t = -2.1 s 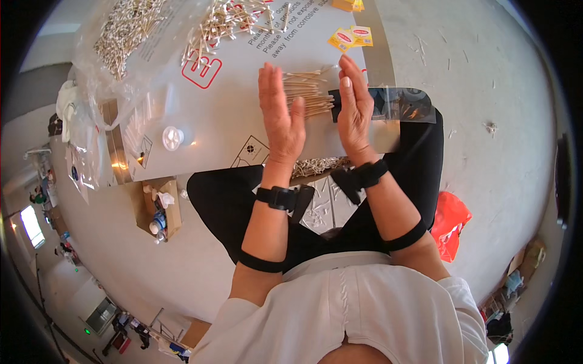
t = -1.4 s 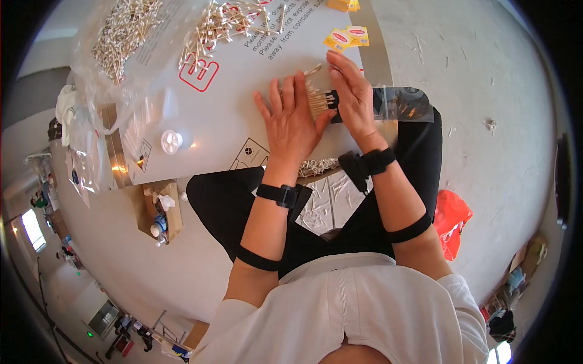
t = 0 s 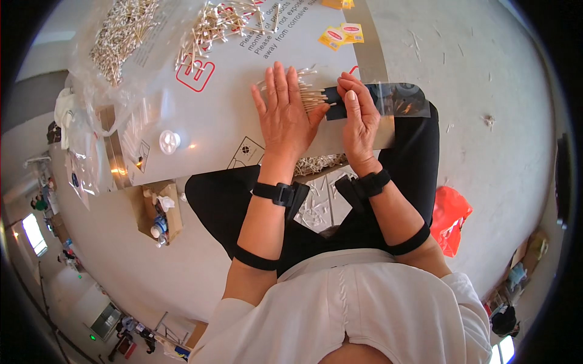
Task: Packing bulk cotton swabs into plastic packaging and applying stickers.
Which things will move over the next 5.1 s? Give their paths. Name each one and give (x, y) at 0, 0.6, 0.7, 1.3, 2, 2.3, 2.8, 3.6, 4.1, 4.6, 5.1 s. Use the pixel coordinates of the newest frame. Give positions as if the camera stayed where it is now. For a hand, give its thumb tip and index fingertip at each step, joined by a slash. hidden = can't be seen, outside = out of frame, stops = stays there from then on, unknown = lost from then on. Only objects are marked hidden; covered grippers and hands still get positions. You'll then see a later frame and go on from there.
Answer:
left hand: (323, 101)/(288, 66) (278, 92)/(242, 72) (261, 92)/(239, 75) (253, 65)/(245, 49) (322, 113)/(290, 77) (328, 116)/(294, 78) (336, 124)/(309, 82) (295, 88)/(286, 69) (278, 75)/(260, 58) (301, 113)/(303, 107) (281, 60)/(281, 56)
right hand: (350, 90)/(340, 80) (343, 92)/(336, 73) (336, 90)/(330, 72) (318, 56)/(311, 43) (352, 81)/(339, 67) (353, 88)/(340, 74) (352, 90)/(341, 76) (347, 86)/(339, 68) (326, 71)/(319, 54) (349, 58)/(335, 47) (351, 68)/(337, 56)

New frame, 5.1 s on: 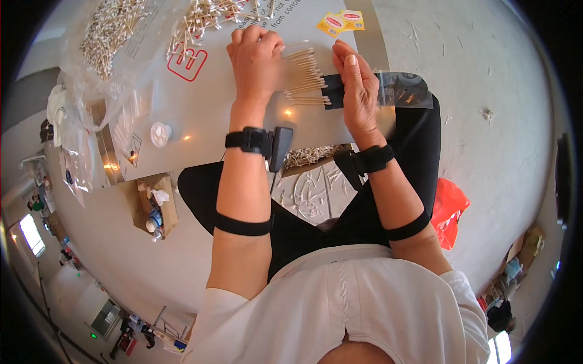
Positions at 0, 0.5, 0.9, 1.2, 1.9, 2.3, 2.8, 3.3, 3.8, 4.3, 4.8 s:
left hand: (279, 47)/(279, 43) (296, 52)/(299, 40) (300, 64)/(301, 50) (336, 100)/(304, 60) (272, 83)/(253, 61) (259, 73)/(250, 49) (247, 95)/(235, 73) (321, 123)/(289, 86) (324, 112)/(297, 76) (258, 57)/(249, 36) (246, 86)/(237, 66)
right hand: (352, 57)/(337, 44) (316, 41)/(310, 27) (334, 52)/(325, 37) (367, 67)/(351, 50) (339, 77)/(336, 56) (340, 58)/(332, 42) (366, 72)/(354, 58) (359, 118)/(353, 106) (356, 116)/(349, 106) (339, 53)/(328, 34) (381, 74)/(364, 60)

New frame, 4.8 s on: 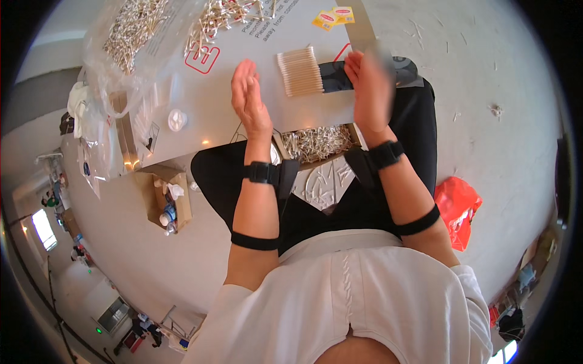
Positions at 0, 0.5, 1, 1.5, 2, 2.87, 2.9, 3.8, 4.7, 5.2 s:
left hand: (250, 76)/(243, 60) (286, 111)/(283, 94) (327, 105)/(297, 66) unknown
right hand: (370, 59)/(356, 49) (340, 98)/(340, 90) (325, 88)/(324, 85) (325, 91)/(326, 90) (326, 87)/(324, 85) (326, 83)/(324, 77) (325, 82)/(323, 76) (329, 92)/(326, 91) (330, 92)/(326, 88) (327, 83)/(322, 73)

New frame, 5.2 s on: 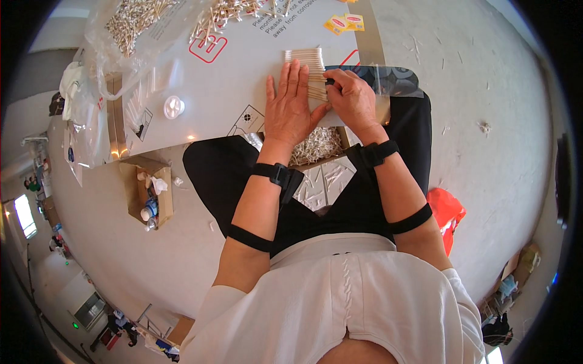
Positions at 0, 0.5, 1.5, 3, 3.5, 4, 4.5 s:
row of wooden cotton swabs: (306, 74) (307, 74) (306, 75) (310, 90) (313, 90) (311, 91) (345, 79)
right hand: (331, 86)/(328, 76) (332, 82)/(327, 72) (326, 69)/(322, 65) (305, 51)/(306, 49) (338, 66)/(329, 56) (333, 68)/(324, 55) (367, 59)/(360, 47)

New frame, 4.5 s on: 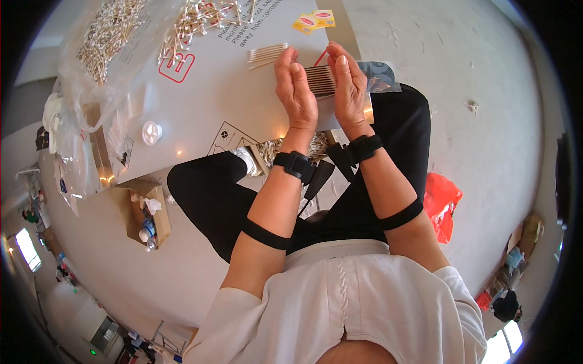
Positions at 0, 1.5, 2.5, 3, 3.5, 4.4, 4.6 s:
row of wooden cotton swabs: (320, 81) hidden hidden (340, 82) (343, 81) (357, 77) (357, 77)
small clear plastic bag: (379, 77) (364, 93) (361, 96) (363, 95) (364, 93) (365, 78) (365, 78)
right hand: (341, 57)/(332, 44) (353, 84)/(354, 86) (352, 79)/(360, 80) (352, 79)/(360, 82) (353, 85)/(361, 88) (365, 69)/(365, 69) (364, 71)/(363, 71)

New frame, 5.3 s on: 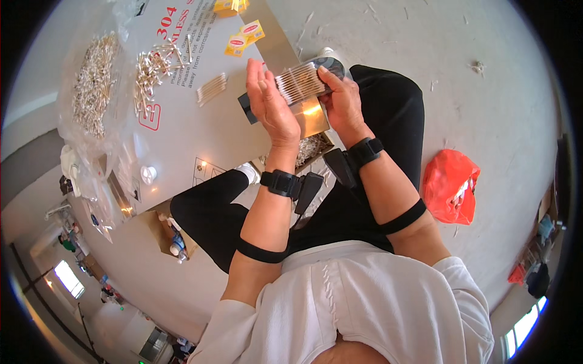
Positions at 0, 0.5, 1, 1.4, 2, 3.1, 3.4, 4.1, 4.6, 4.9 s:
yellow label with red logo: (237, 42) (237, 42) (237, 42) (237, 42) (237, 42) (293, 125) (279, 101) (283, 87) (285, 83) (299, 82)
right hand: (321, 69)/(317, 74) (319, 65)/(320, 66) (323, 76)/(323, 81) (341, 75)/(339, 83) (322, 105)/(324, 115) (299, 125)/(304, 129) (329, 78)/(333, 87) (315, 67)/(319, 70) stops

